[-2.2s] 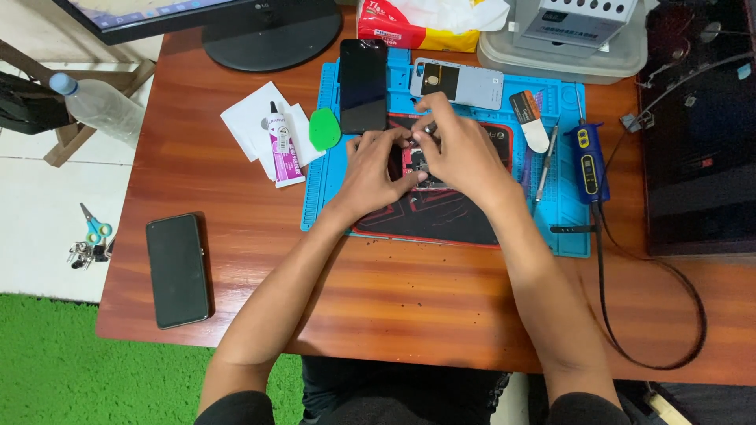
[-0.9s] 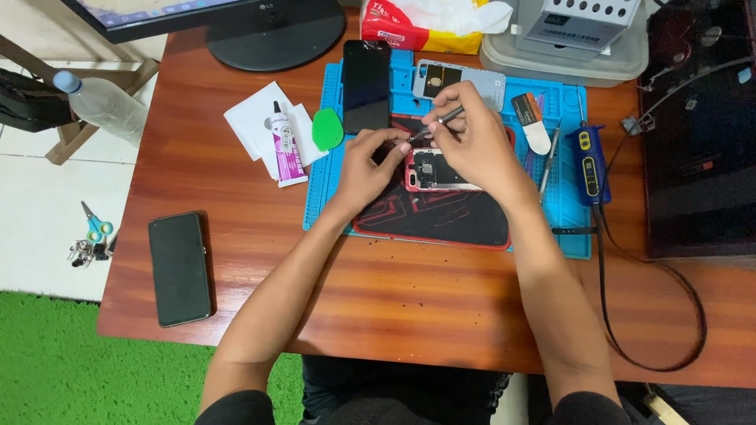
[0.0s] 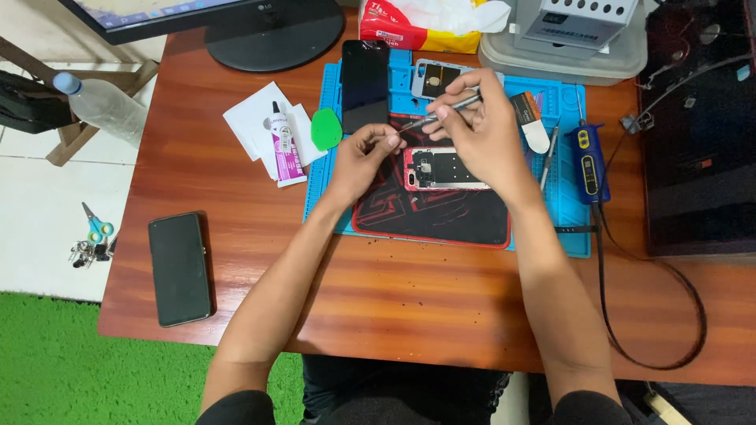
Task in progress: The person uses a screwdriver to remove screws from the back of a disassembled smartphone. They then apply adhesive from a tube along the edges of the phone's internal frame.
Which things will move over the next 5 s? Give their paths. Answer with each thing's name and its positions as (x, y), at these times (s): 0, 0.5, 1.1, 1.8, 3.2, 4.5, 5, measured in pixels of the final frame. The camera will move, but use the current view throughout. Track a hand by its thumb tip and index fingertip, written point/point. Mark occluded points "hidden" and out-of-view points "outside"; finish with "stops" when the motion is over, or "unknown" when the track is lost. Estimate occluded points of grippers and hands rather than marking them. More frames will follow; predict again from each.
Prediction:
silver precision screwdriver: (442, 113) (441, 113) (443, 113) (441, 113) (441, 111) (431, 147) (430, 149)
red phone frame: (449, 169) (449, 169) (449, 169) (449, 169) (449, 169) (422, 172) (420, 172)
left hand: (397, 137)/(400, 139) (395, 136)/(398, 137) (393, 133)/(397, 133) (389, 132)/(393, 131) (392, 134)/(387, 110) (418, 198)/(416, 143) (419, 198)/(417, 144)
right hand: (437, 109)/(449, 97) (437, 108)/(449, 97) (439, 105)/(451, 97) (437, 106)/(450, 97) (437, 102)/(452, 100) (424, 163)/(419, 149) (422, 166)/(417, 152)

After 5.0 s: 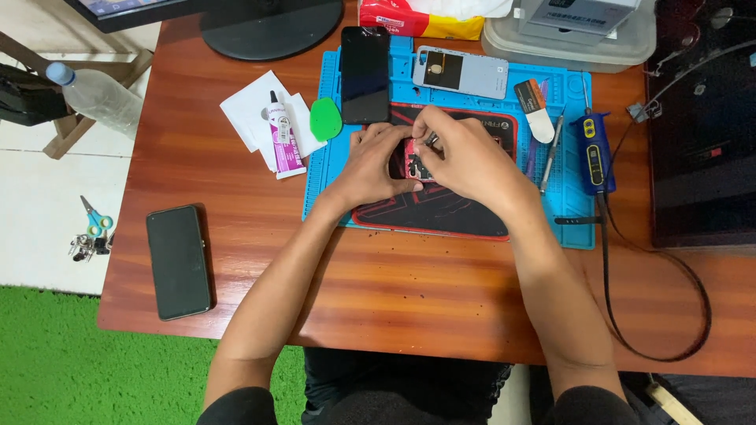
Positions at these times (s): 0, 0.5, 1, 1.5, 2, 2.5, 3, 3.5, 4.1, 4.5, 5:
silver precision screwdriver: (431, 139) (429, 142) (426, 146) (420, 153) (421, 153) (423, 154) (425, 152) (425, 151) (430, 152) (438, 150) (567, 126)
red phone frame: (421, 163) (420, 163) (418, 163) (411, 163) (412, 164) (411, 165) (412, 166) (413, 167) (413, 166) (415, 166) (444, 163)
right hand: (423, 157)/(418, 142) (422, 159)/(418, 144) (422, 159)/(416, 145) (416, 157)/(417, 144) (416, 164)/(418, 147) (413, 161)/(414, 140) (413, 156)/(412, 135) (413, 158)/(416, 137) (413, 155)/(417, 136) (413, 152)/(418, 135) (531, 99)/(550, 77)

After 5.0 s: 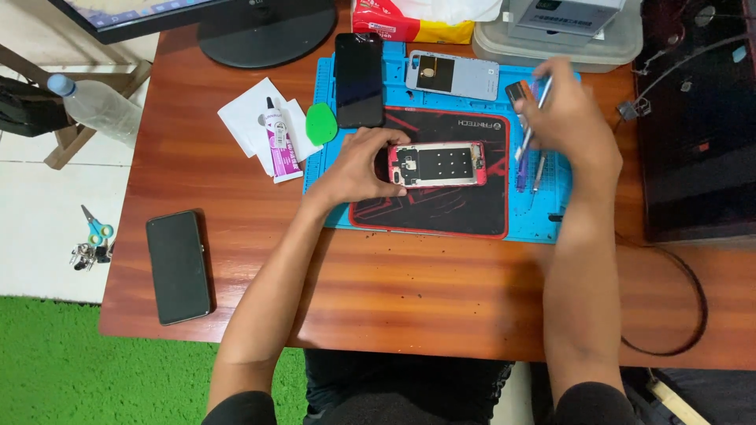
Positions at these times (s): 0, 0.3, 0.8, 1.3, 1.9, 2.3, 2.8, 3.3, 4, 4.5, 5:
silver precision screwdriver: (533, 118) (506, 148) (499, 152) (501, 146) stops
white and purple adhesive tube: (279, 145) (279, 145) (279, 145) (279, 145) (279, 145) (277, 115) (288, 127) (398, 115) (414, 99) (429, 96) (456, 78)
small black tube cap: (269, 103) (269, 103) (269, 103) (269, 103) (269, 103) hidden hidden hidden hidden (377, 137) hidden
left hand: (404, 195)/(407, 146) (397, 199)/(404, 148) (397, 199)/(403, 152) (399, 198)/(406, 157) (399, 200)/(403, 152) (293, 100)/(280, 91) (275, 90)/(266, 81) (347, 106)/(354, 98) (351, 108)/(365, 140) (375, 117)/(376, 162) (376, 122)/(382, 150)
right hand: (520, 100)/(537, 79) (495, 147)/(497, 124) (499, 136)/(497, 118) (478, 101)/(473, 87) (482, 99)/(478, 98) (474, 101)/(474, 100) (442, 101)/(441, 101) (396, 126)/(396, 107) (416, 95)/(404, 106) (434, 83)/(422, 100) (460, 72)/(450, 77)

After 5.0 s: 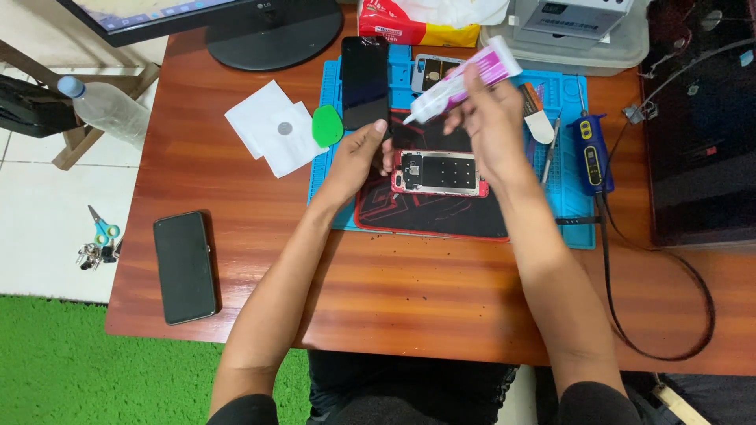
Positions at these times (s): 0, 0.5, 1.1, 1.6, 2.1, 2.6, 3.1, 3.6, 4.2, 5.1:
white and purple adhesive tube: (464, 80) (495, 90) (440, 119) (437, 120) (435, 122) (436, 119) (432, 123) (432, 124) (430, 126) (440, 120)
left hand: (383, 123)/(388, 152) (387, 146)/(375, 144) (383, 155)/(381, 145) stops
right hand: (467, 74)/(457, 79) (496, 63)/(483, 80) (430, 106)/(432, 118) (427, 109)/(429, 123) (423, 109)/(424, 133) (427, 108)/(425, 127) (421, 112)/(422, 132) (422, 113)/(422, 132) (418, 116)/(421, 138) (433, 102)/(432, 124)

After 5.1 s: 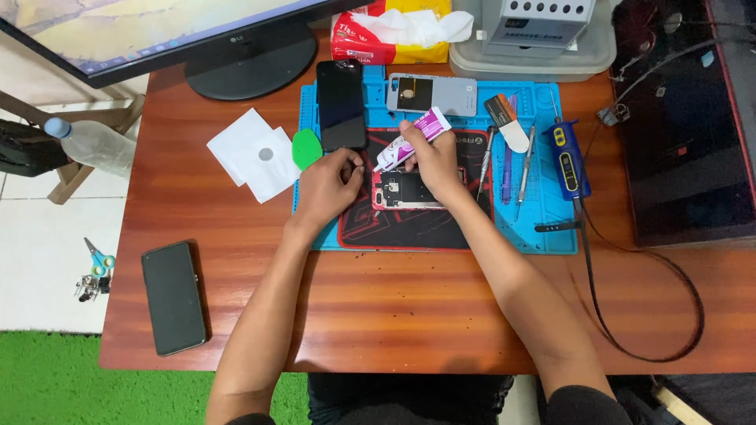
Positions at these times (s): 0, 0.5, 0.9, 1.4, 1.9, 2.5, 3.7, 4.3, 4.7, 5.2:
white and purple adhesive tube: (412, 139) (417, 134) (432, 137) (417, 134) (417, 137) (418, 140) (421, 133) (419, 126) (421, 120) (424, 119)
red phone frame: (413, 190) (413, 190) (413, 190) (413, 190) (413, 190) (409, 187) (410, 175) (414, 169) (418, 169) (419, 158)
left hand: (359, 173)/(358, 165) (362, 173)/(359, 165) (371, 176)/(369, 170) (355, 166)/(357, 159) (364, 177)/(367, 163) (387, 216)/(374, 164) (392, 206)/(372, 154) (396, 199)/(375, 148) (397, 200)/(378, 150) (399, 188)/(378, 141)
right hand: (403, 123)/(406, 143) (405, 117)/(409, 142) (421, 119)/(424, 141) (410, 118)/(410, 142) (408, 120)/(409, 144) (409, 124)/(411, 143) (415, 120)/(412, 136) (409, 113)/(412, 130) (409, 109)/(412, 118) (416, 105)/(418, 118)

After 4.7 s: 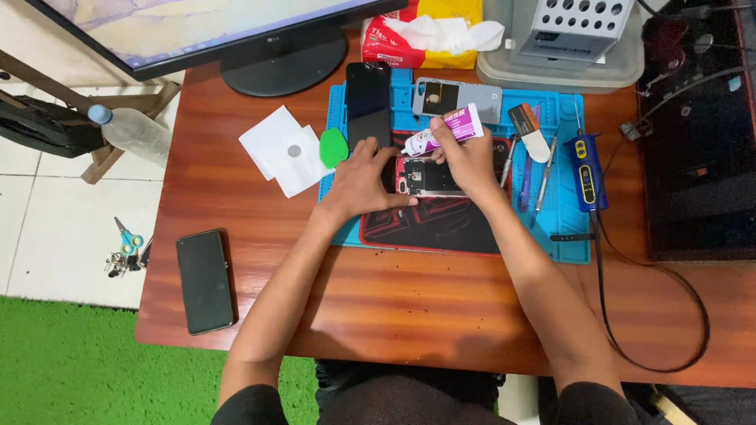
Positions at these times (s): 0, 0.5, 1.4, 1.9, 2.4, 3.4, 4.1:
red phone frame: (437, 177) (438, 169) stops
left hand: (414, 206)/(398, 156) (417, 195)/(398, 148) stops

